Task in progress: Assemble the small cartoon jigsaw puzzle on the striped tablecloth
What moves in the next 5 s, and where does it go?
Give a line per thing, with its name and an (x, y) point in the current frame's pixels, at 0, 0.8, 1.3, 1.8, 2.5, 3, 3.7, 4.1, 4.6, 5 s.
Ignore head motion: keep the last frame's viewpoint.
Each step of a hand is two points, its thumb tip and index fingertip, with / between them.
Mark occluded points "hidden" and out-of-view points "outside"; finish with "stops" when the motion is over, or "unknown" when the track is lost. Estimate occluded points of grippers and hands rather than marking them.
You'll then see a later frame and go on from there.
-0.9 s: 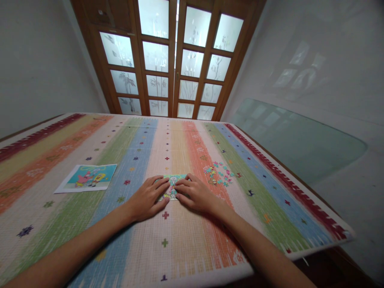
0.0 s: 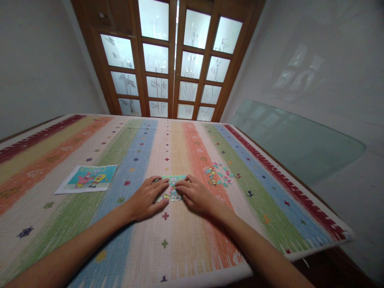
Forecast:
pink and turquoise jigsaw piece: (229, 182) (229, 181) (229, 181) (230, 178) (176, 190) (175, 189) (173, 190) stops
right hand: (181, 193)/(174, 194) (206, 171)/(202, 171) (229, 183)/(232, 183) (229, 184)/(232, 181) (178, 190)/(175, 190) (181, 193)/(177, 195) (175, 198)/(173, 196) (175, 199)/(173, 197) (172, 199)/(168, 192) (174, 199)/(170, 193)

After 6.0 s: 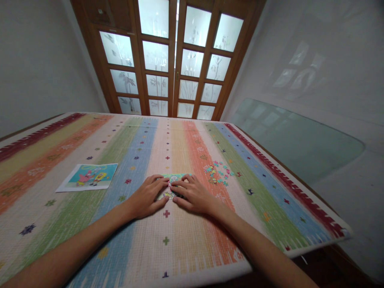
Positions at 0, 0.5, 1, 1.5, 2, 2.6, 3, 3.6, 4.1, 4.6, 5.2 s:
right hand: (173, 200)/(169, 192) (172, 203)/(170, 192) (171, 204)/(170, 193) (173, 203)/(169, 182) (175, 198)/(170, 180) (176, 195)/(170, 179) (177, 194)/(169, 185) (176, 195)/(169, 185) (175, 196)/(169, 184) (186, 183)/(181, 178) (232, 162)/(225, 162)

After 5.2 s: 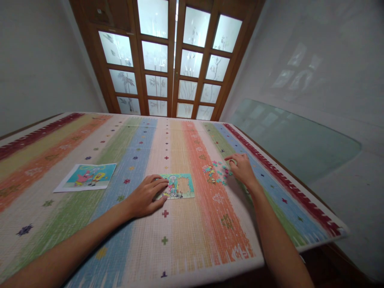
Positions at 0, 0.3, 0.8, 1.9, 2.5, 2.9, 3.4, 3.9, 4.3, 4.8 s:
pink jigsaw piece: hidden hidden hidden hidden hidden hidden (227, 172) (227, 171) (228, 170) (203, 173)
right hand: (230, 162)/(223, 162) (230, 166)/(225, 164) (218, 165)/(212, 163) (219, 167)/(217, 166) (219, 168)/(217, 169) (223, 168)/(218, 168) (225, 163)/(224, 164) (226, 172)/(227, 172) (227, 174)/(228, 173) (203, 173)/(199, 173)

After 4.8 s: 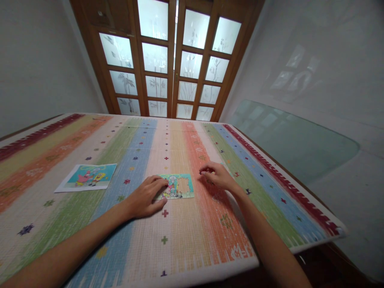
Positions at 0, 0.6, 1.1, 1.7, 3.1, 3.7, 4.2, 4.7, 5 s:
pink jigsaw piece: (202, 173) (178, 185) (175, 188) (170, 189) (169, 189) hidden hidden hidden hidden
right hand: (202, 173)/(199, 174) (179, 186)/(176, 186) (177, 193)/(173, 193) (171, 202)/(167, 194) (187, 181)/(183, 176) (227, 163)/(223, 164) (214, 171)/(211, 171) (213, 175)/(209, 174) (213, 185)/(213, 181)

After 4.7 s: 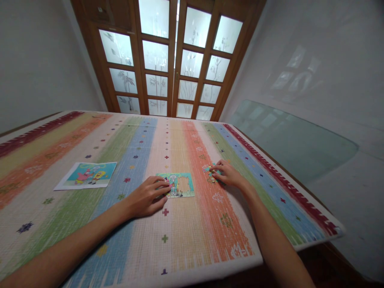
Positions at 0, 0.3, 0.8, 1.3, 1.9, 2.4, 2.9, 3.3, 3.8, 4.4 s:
yellow and turquoise jigsaw piece: (211, 174) (212, 180) (202, 181) (181, 185) stops
right hand: (213, 175)/(209, 173) (213, 184)/(213, 181) (203, 182)/(204, 183) (182, 185)/(180, 186) (180, 188)/(178, 188) (179, 187)/(177, 189) (181, 187)/(177, 190) (183, 187)/(178, 190) (196, 174)/(192, 175) (213, 168)/(210, 167)

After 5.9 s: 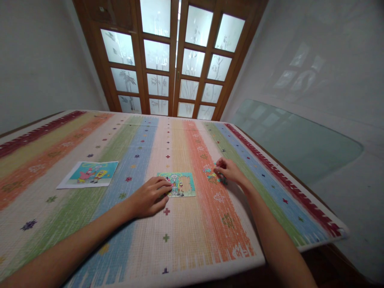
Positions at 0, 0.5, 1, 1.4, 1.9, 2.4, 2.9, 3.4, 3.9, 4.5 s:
yellow patterned jigsaw piece: (215, 170) (185, 186) (181, 188) stops
yellow jigsaw piece: hidden hidden hidden hidden hidden hidden hidden (214, 176) (215, 176) (187, 183)
right hand: (214, 169)/(214, 168) (188, 186)/(184, 186) (184, 190)/(181, 191) (183, 191)/(178, 192) (186, 190)/(179, 192) (188, 189)/(180, 189) (198, 178)/(192, 179) (216, 177)/(212, 177) (215, 176)/(217, 176) (189, 183)/(185, 183)

